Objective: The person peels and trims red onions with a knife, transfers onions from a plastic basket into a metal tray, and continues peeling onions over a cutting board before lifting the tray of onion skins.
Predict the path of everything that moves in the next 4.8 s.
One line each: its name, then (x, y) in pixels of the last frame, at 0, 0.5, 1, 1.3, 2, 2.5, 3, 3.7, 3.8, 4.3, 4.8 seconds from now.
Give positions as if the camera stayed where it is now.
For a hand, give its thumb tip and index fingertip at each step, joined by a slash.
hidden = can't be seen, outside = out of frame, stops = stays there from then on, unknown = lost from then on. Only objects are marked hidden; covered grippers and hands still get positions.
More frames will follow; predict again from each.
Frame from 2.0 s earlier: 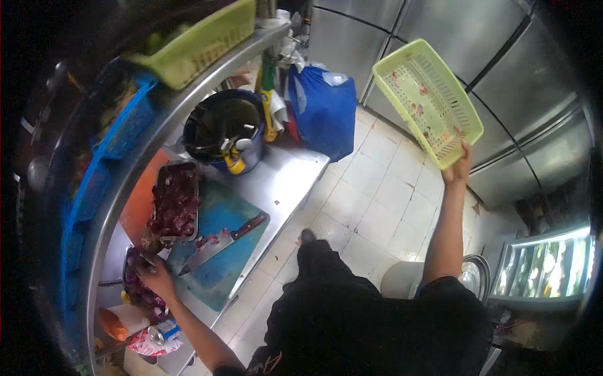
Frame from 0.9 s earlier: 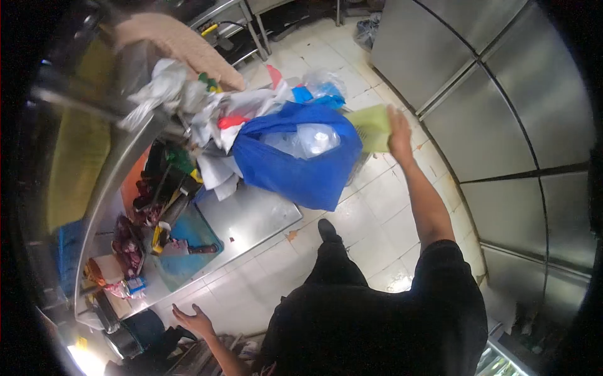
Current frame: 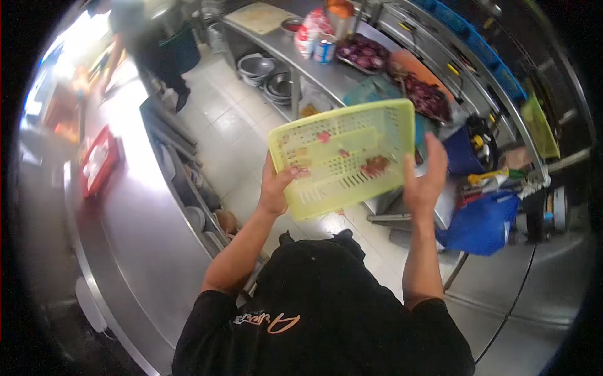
yellow-green plastic basket: (343, 158) (282, 160) (287, 164) (302, 181) (134, 360) hidden hidden hidden hidden hidden hidden
large kitchen knife: (400, 126) (400, 126) (400, 126) (400, 126) (400, 126) (400, 126) (400, 126) (400, 126) (400, 126) (396, 111) (399, 125)
bunch of onion skin scraps: (375, 166) (303, 156) (285, 164) (329, 199) (405, 260) (524, 269) hidden hidden hidden hidden hidden
left hand: (298, 172)/(294, 143) (248, 191)/(237, 167) (250, 192)/(237, 165) (285, 208)/(245, 177) (177, 354)/(165, 354) (156, 288)/(134, 293) (216, 245)/(190, 231) (305, 147)/(301, 136) (342, 138)/(340, 128) (390, 101)/(390, 93) (382, 53)/(380, 47)
right hand: (401, 157)/(422, 134) (302, 162)/(306, 156) (289, 177)/(283, 169) (280, 205)/(281, 196) (400, 258)/(401, 253) (523, 274)/(524, 274) (463, 258)/(464, 257) (405, 181)/(408, 171) (412, 161)/(417, 150) (414, 146)/(416, 133) (405, 153)/(407, 149)

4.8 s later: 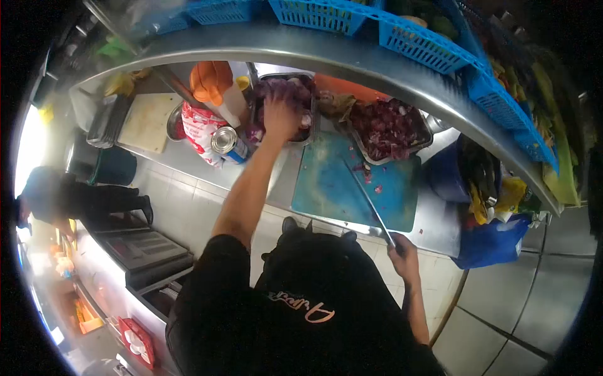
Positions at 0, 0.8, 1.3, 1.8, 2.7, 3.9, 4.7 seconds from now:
large kitchen knife: (369, 203) (362, 200) (369, 181) (344, 192) (362, 182) (336, 178) (333, 181)
left hand: (301, 105)/(294, 94) (315, 84)/(312, 70) (334, 190)/(338, 167) (337, 189)/(334, 171) (335, 189)/(332, 169) (333, 196)/(330, 178) (334, 192)/(330, 174)
right hand: (390, 247)/(390, 235) (380, 240)/(381, 232) (375, 236)/(381, 219) (363, 237)/(366, 218) (366, 220)/(369, 207) (351, 220)/(354, 207) (351, 224)/(354, 212)

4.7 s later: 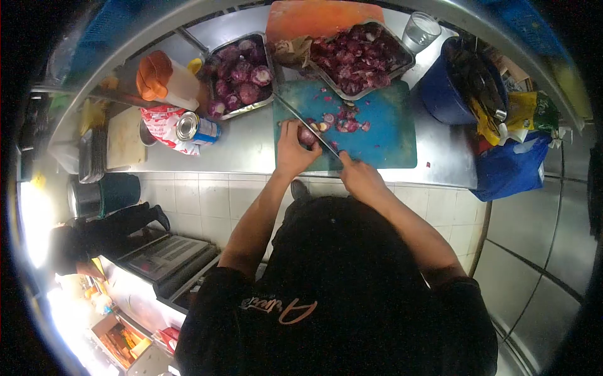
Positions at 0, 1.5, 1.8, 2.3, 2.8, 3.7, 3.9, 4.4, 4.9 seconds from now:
large kitchen knife: (312, 131) (308, 102) (333, 110) (338, 103) (294, 126) (301, 116) (323, 108) (316, 127) (291, 136)
red onion: (306, 135) (317, 130) (320, 127) (320, 128) (314, 139) (319, 134) (326, 138) (312, 140) (320, 137)
left hand: (315, 142)/(303, 124) (309, 136)/(316, 117) (310, 128)/(316, 115) (315, 134)/(316, 115) (320, 147)/(318, 118) (326, 147)/(321, 117) (327, 151)/(320, 119) (321, 142)/(316, 126) (326, 147)/(323, 133)
right hand: (343, 173)/(344, 158) (341, 150)/(335, 118) (345, 151)/(342, 115) (347, 152)/(349, 117) (345, 165)/(341, 123) (347, 163)/(341, 125) (350, 159)/(347, 125) (348, 169)/(344, 127) (348, 169)/(337, 126)

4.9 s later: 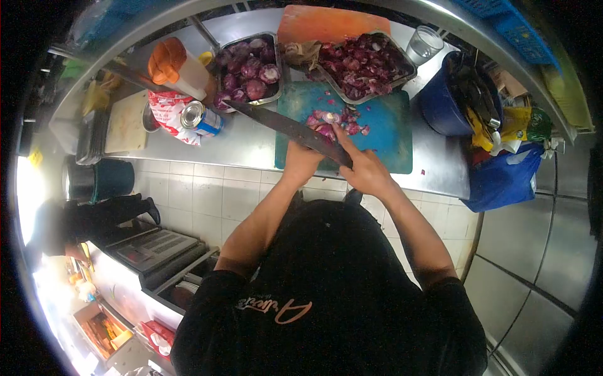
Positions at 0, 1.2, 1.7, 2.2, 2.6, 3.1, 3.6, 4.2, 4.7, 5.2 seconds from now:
large kitchen knife: (294, 131) (334, 113) (370, 119) (374, 150) (346, 167) (343, 142) (343, 140) (330, 144) (334, 137) (335, 144)
red onion: (322, 134) (314, 129) (318, 104) hidden hidden hidden hidden hidden hidden hidden
red onion: (255, 89) (255, 89) (255, 89) (251, 89) (247, 88) (242, 87) (316, 133) (314, 133) (311, 139) (316, 139)
left hand: (327, 144)/(325, 131) (301, 127)/(319, 122) (326, 108)/(311, 88) (267, 49)/(259, 43) (259, 83)/(250, 80) (267, 93)/(253, 72) (322, 142)/(313, 123) (322, 143)/(314, 123) (312, 151)/(311, 127) (321, 149)/(311, 128)
right hand: (346, 167)/(339, 125) (351, 152)/(356, 125) (381, 156)/(387, 143) (390, 192)/(392, 185) (368, 194)/(368, 186) (359, 170)/(360, 169) (360, 175)/(363, 169) (351, 182)/(354, 170) (346, 166)/(347, 156) (355, 178)/(359, 172)

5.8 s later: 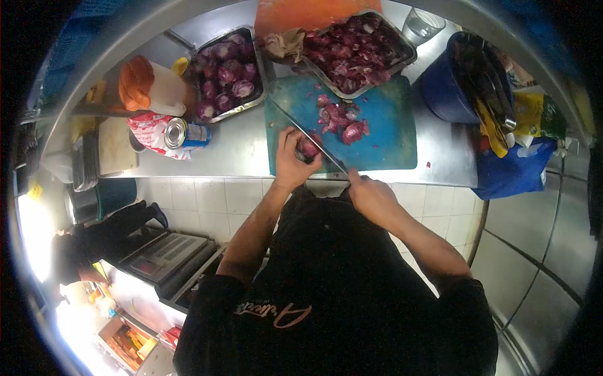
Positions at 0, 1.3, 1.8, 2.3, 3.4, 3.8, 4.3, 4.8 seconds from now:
large kitchen knife: (312, 139) (287, 133) (315, 111) (315, 119) (312, 115) (308, 116) (297, 116) (329, 107)
red onion: (309, 146) (318, 139) (314, 141) (312, 147) (317, 141) (315, 137) (313, 142) (318, 136)
left hand: (319, 154)/(306, 133) (326, 157)/(310, 126) (325, 155)/(306, 128) (323, 161)/(305, 131) (311, 144)/(313, 131) (311, 141)/(314, 124) (316, 140)/(315, 124) (310, 139)/(308, 124)
right hand: (354, 188)/(355, 173) (340, 177)/(341, 135) (347, 163)/(344, 131) (342, 164)/(333, 136) (343, 155)/(338, 123) (341, 161)/(336, 130) (343, 167)/(337, 132) (346, 152)/(343, 130)

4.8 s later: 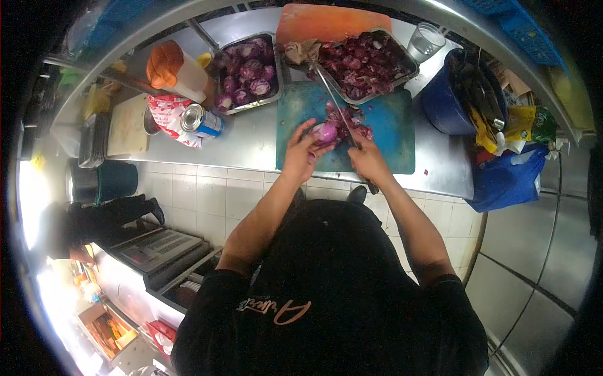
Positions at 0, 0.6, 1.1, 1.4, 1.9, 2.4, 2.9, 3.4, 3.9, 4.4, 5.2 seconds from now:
large kitchen knife: (337, 109) (313, 110) (316, 110) (341, 114) (320, 115) (333, 110) (306, 115) (340, 114) (314, 115) (314, 118) (331, 115)
red onion: (325, 133) (325, 129) (322, 132) (321, 133) (320, 132) (323, 136) (318, 139) (319, 134) (320, 140) (317, 141) (310, 128)
left hand: (318, 135)/(317, 122) (323, 136)/(318, 118) (325, 138)/(322, 124) (322, 138)/(320, 127) (322, 137)/(322, 124) (322, 141)/(321, 129) (325, 142)/(325, 131) (321, 141)/(313, 122) (325, 145)/(322, 131) (320, 148)/(319, 132) (304, 128)/(304, 114)
right hand: (349, 151)/(348, 132) (346, 161)/(348, 124) (349, 156)/(346, 129) (354, 151)/(350, 123) (352, 159)/(349, 124) (350, 149)/(349, 125) (343, 159)/(335, 128) (353, 149)/(354, 126) (344, 155)/(338, 123) (341, 155)/(334, 132) (351, 157)/(351, 127)

